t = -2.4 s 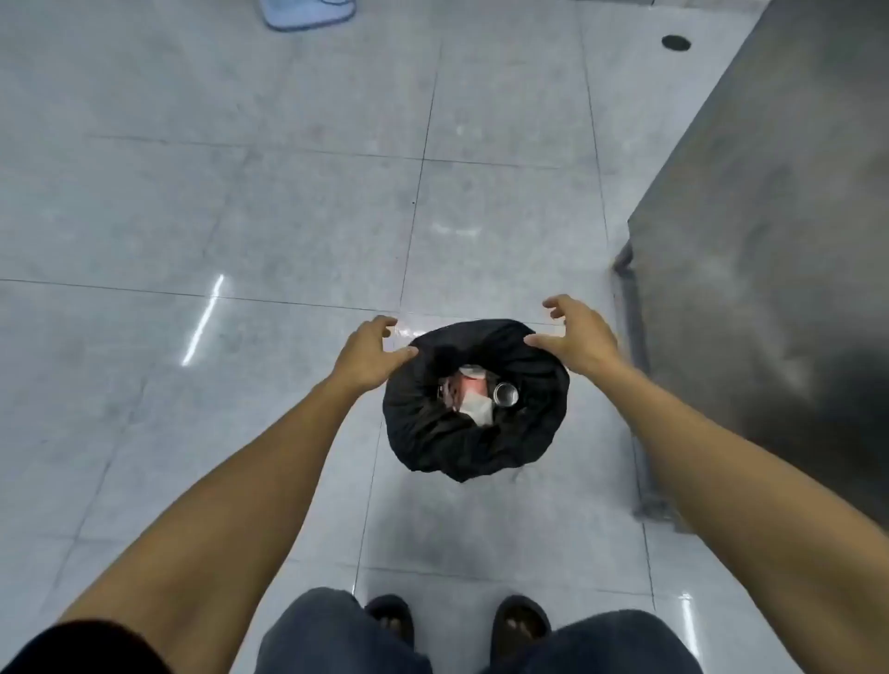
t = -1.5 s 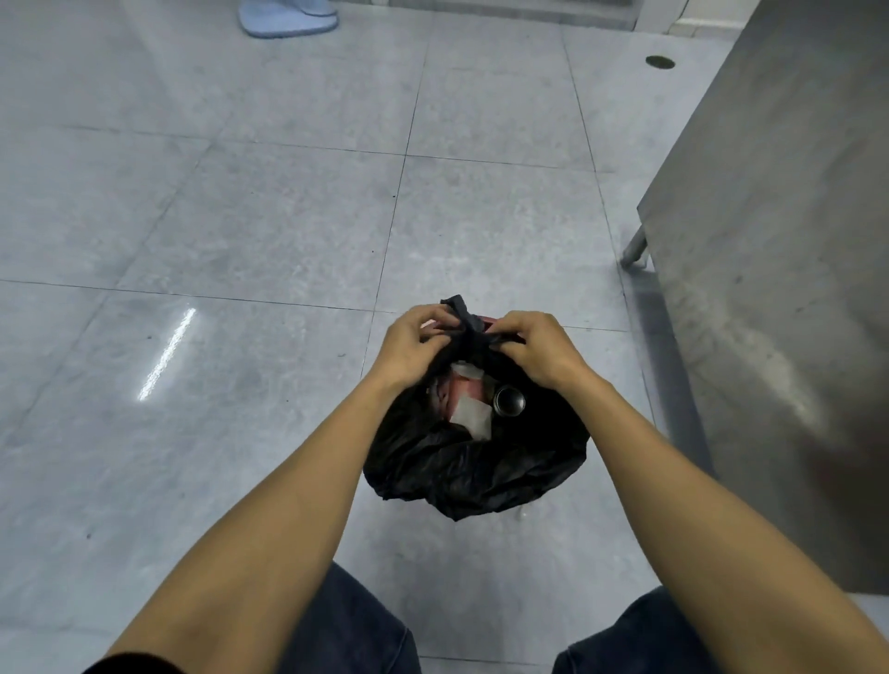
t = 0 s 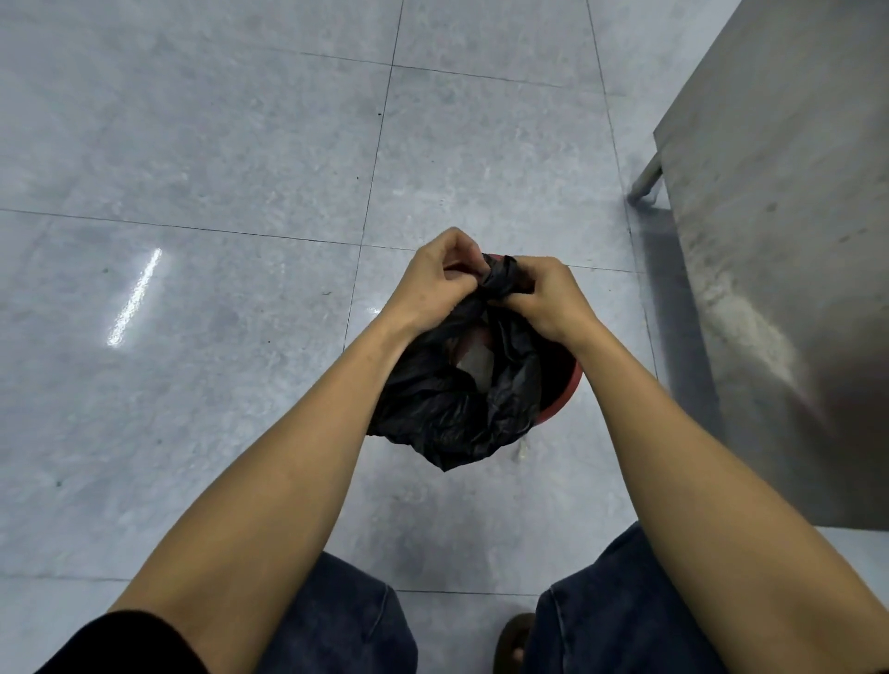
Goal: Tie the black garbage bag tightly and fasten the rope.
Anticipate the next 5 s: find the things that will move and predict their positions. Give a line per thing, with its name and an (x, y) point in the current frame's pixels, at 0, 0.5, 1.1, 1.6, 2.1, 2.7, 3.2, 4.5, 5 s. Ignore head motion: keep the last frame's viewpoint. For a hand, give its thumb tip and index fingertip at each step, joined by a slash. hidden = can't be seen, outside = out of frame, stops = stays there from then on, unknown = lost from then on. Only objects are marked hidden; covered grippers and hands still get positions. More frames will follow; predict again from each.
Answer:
black garbage bag: (465, 375) (459, 372) (465, 366) (463, 359) (461, 359) (465, 339) (479, 322) (484, 319) (489, 338)
left hand: (470, 284)/(478, 265) (473, 325)/(482, 319) (480, 287)/(477, 267) (477, 288)/(473, 280) (473, 284)/(471, 260) (432, 348)/(450, 332) (456, 280)/(447, 244) (447, 268)/(449, 277) (474, 295)/(503, 279)
right hand: (490, 303)/(481, 271) (491, 293)/(489, 280) (510, 296)/(516, 272) (507, 343)/(504, 337) (483, 312)/(483, 280) (496, 294)/(494, 285) (508, 311)/(496, 301) (502, 293)/(505, 282) (502, 309)/(504, 308)

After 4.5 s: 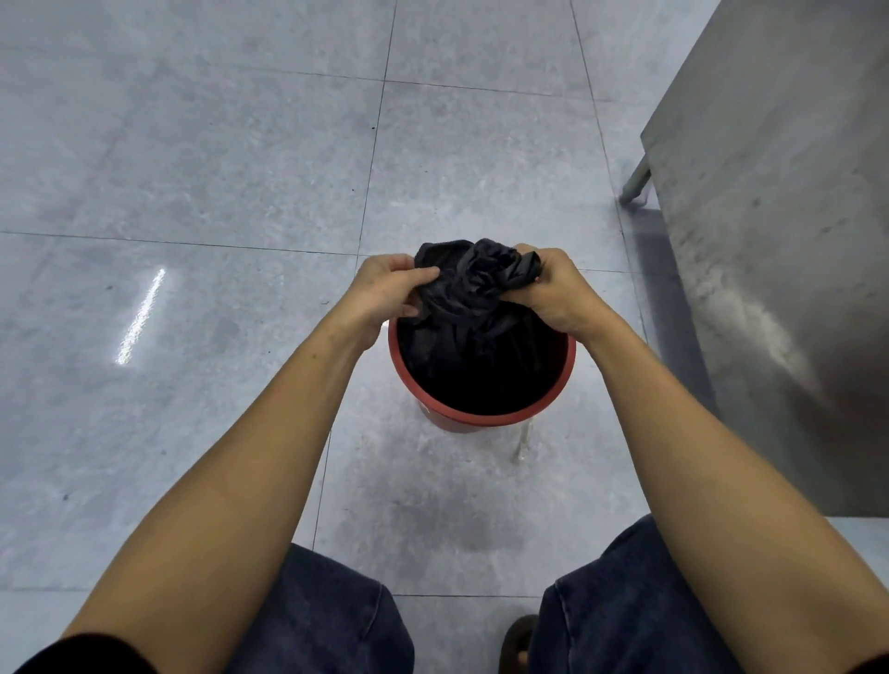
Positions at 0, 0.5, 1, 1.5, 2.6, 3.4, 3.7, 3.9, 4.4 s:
black garbage bag: (475, 320) (482, 339) (486, 336) (471, 321) (480, 325) (487, 351) (492, 358) (491, 358) (480, 381)
pale plastic rope: (522, 441) (522, 441) (522, 441) (522, 441) (522, 441) (522, 441) (547, 428) (590, 378) hidden
left hand: (438, 271)/(440, 280) (464, 297)/(492, 280) (494, 317)/(496, 258) (473, 279)/(468, 259) (487, 286)/(480, 265) (498, 299)/(483, 278) (503, 307)/(485, 280) (499, 320)/(490, 280) (480, 333)/(484, 311)
right hand: (492, 294)/(495, 284) (493, 310)/(495, 308) (491, 299)/(483, 281) (499, 253)/(497, 230) (498, 272)/(504, 271) (527, 405)/(549, 411) (542, 402)/(550, 410) (573, 332)/(576, 328) (492, 287)/(482, 284)

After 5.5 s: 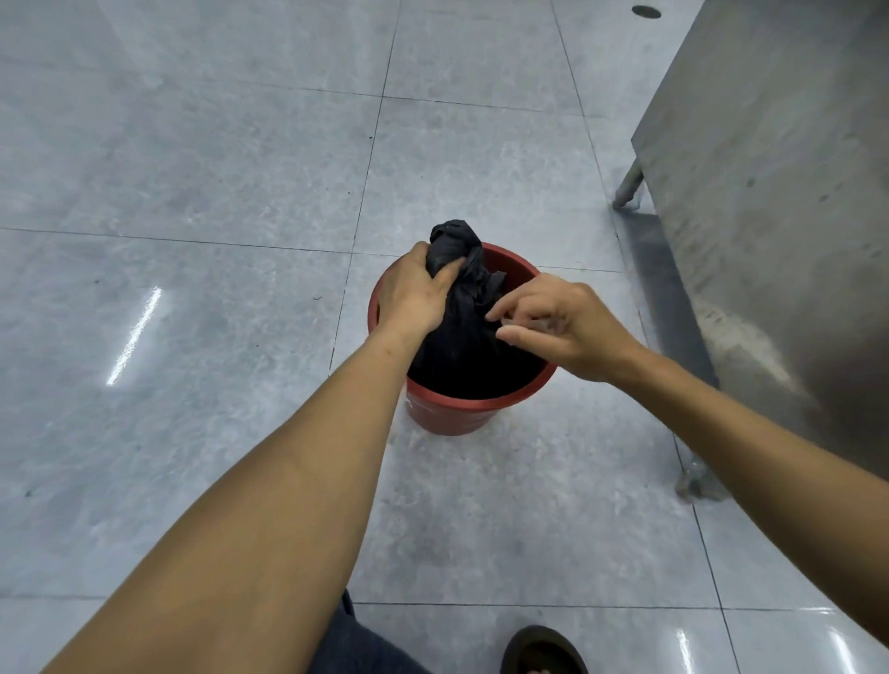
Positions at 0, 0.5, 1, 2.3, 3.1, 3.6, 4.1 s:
black garbage bag: (464, 317) (455, 341) stops
pale plastic rope: hidden (454, 288) (453, 284) (460, 316) stops
left hand: (458, 254)/(441, 265) (405, 309)/(416, 298) (440, 315)/(438, 332) (438, 315)/(459, 307) (411, 305)/(415, 307) (379, 302)/(377, 305) (374, 302)/(374, 303)
right hand: (499, 329)/(529, 341) (468, 339)/(459, 322) (470, 306)/(472, 299) (478, 296)/(481, 304) (519, 292)/(525, 301) (568, 296)/(571, 308) (552, 295)/(562, 293)

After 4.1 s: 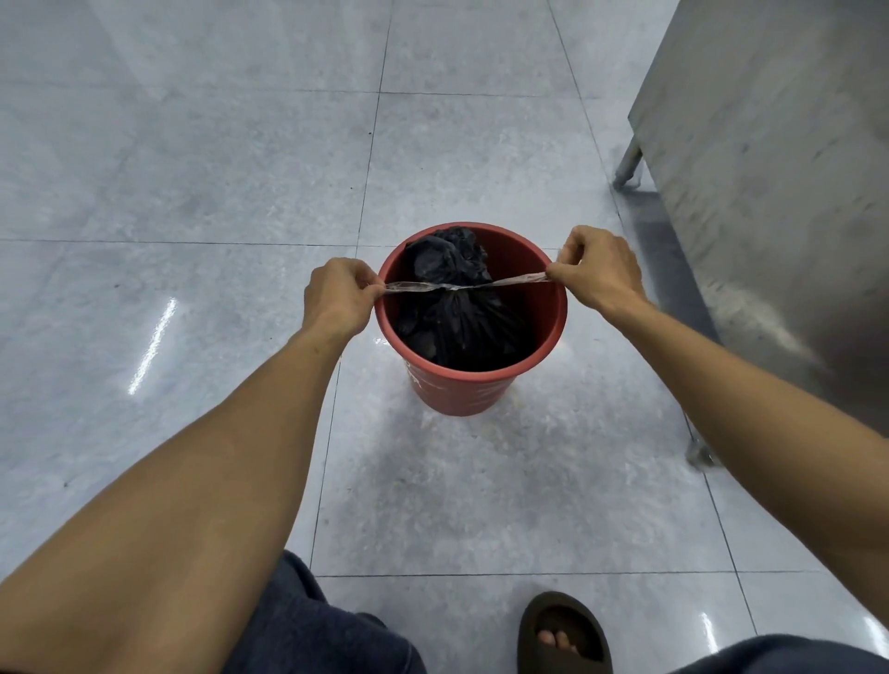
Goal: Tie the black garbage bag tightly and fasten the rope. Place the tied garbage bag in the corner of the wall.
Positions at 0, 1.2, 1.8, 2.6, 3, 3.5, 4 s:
black garbage bag: (457, 306) (456, 307) (485, 202) hidden hidden hidden hidden
pale plastic rope: (460, 286) (455, 292) (479, 214) hidden hidden hidden hidden
left hand: (379, 284)/(379, 285) (439, 268)/(420, 243) (447, 172)/(443, 185) unknown
right hand: (551, 268)/(561, 265) (477, 275)/(476, 280) (499, 190)/(504, 186) unknown

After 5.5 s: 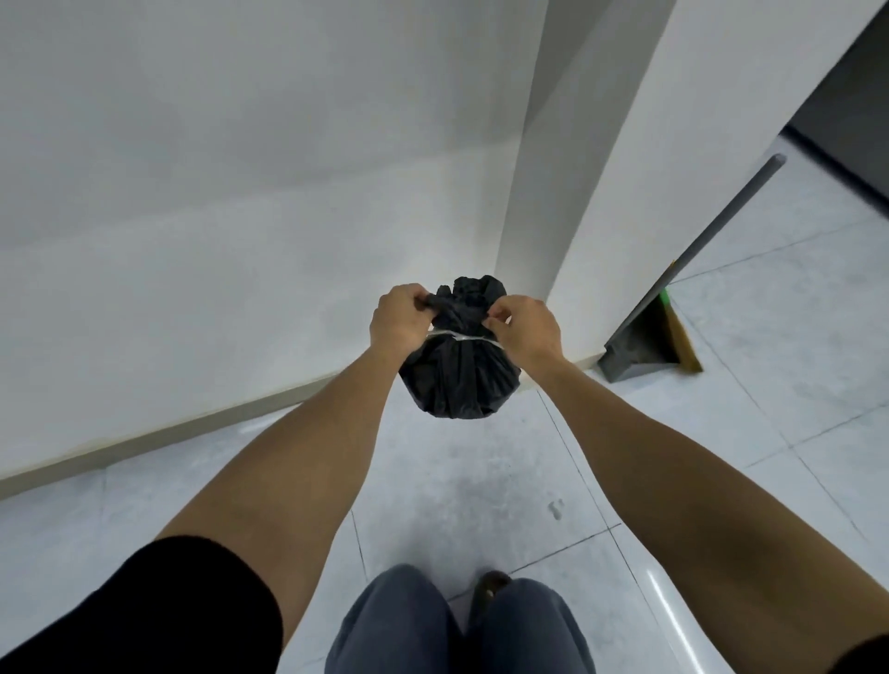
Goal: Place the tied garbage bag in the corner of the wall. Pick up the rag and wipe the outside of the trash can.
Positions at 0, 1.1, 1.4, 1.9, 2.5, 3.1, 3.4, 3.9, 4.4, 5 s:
black garbage bag: (460, 356) (449, 378) (452, 380) (452, 380) hidden hidden hidden hidden hidden hidden
pale plastic rope: (460, 336) (457, 370) (462, 375) (462, 375) hidden hidden hidden hidden hidden hidden
left hand: (432, 310)/(435, 309) (436, 355)/(428, 332) (432, 357)/(423, 331) (472, 334)/(466, 316) outside unknown
right hand: (487, 319)/(486, 319) (474, 358)/(474, 357) (473, 359)/(474, 359) (534, 342)/(536, 340) outside unknown

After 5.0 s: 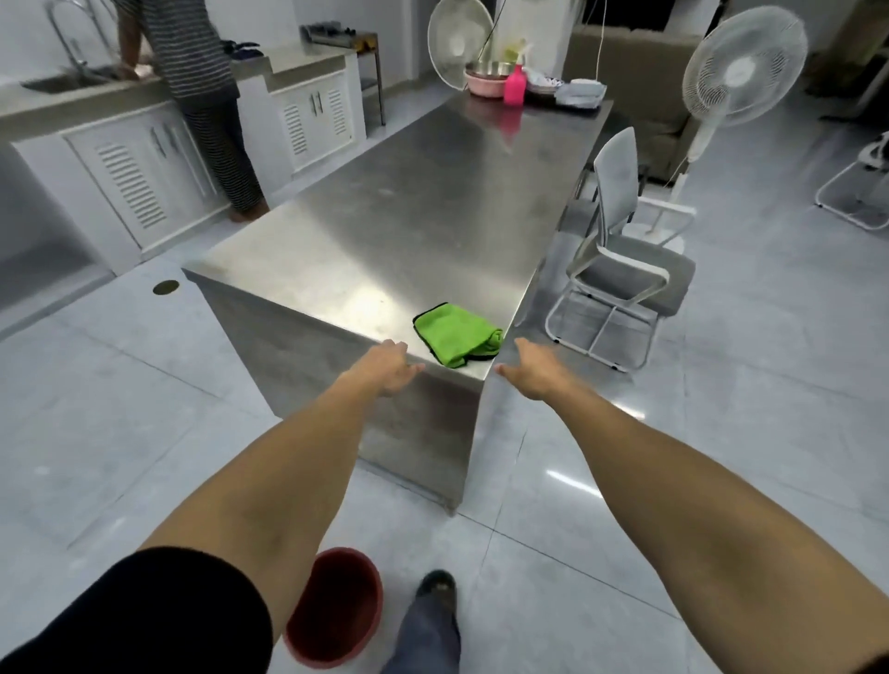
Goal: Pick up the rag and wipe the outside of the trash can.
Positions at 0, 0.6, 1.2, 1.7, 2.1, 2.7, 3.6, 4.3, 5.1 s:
red plastic trash can: (335, 607) (335, 607) (335, 607) (335, 607) (335, 607) (312, 603) (322, 568) stops
green rag: (457, 335) (458, 334) (421, 348) (351, 418) (362, 486) (359, 510) (329, 549) (330, 534) (320, 543)
left hand: (419, 363)/(400, 355) (447, 338)/(428, 316) (408, 352)/(397, 340) (340, 437)/(325, 426) (348, 505)/(331, 504) (343, 548)/(318, 552) (287, 592)/(275, 585) (292, 598)/(279, 588) (292, 601)/(279, 592)
right hand: (495, 365)/(517, 347) (465, 333)/(481, 327) (435, 340)/(432, 336) (361, 406)/(356, 403) (371, 477)/(355, 464) (365, 504)/(351, 498) (323, 549)/(312, 533) (318, 531)/(322, 531) (304, 547)/(303, 548)

